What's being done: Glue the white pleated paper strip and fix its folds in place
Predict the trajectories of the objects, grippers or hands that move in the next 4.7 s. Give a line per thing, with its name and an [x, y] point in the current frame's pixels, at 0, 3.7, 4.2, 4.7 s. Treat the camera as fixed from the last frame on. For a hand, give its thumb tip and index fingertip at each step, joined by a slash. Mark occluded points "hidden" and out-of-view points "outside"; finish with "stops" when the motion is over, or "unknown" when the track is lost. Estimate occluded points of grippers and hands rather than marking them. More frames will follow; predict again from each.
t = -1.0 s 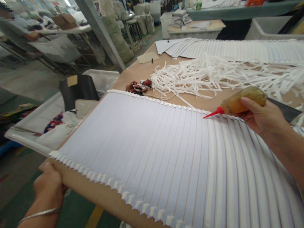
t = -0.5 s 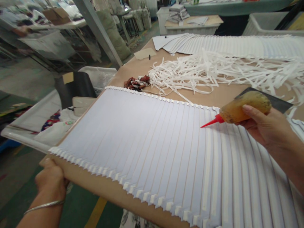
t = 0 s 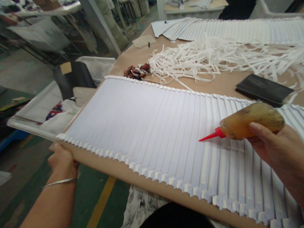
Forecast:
amber glue squeeze bottle with red nozzle: [248, 122] [249, 88] [225, 82] [227, 90]
right hand: [246, 123]/[251, 113] [247, 84]/[253, 81] [222, 78]/[227, 76] [224, 88]/[230, 86]

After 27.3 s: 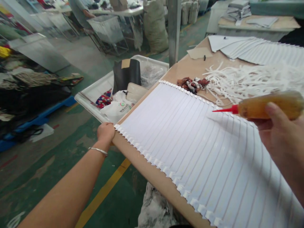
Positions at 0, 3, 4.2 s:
amber glue squeeze bottle with red nozzle: [267, 106] [237, 95] hidden
right hand: [263, 108]/[279, 101] [237, 92]/[243, 91] unknown

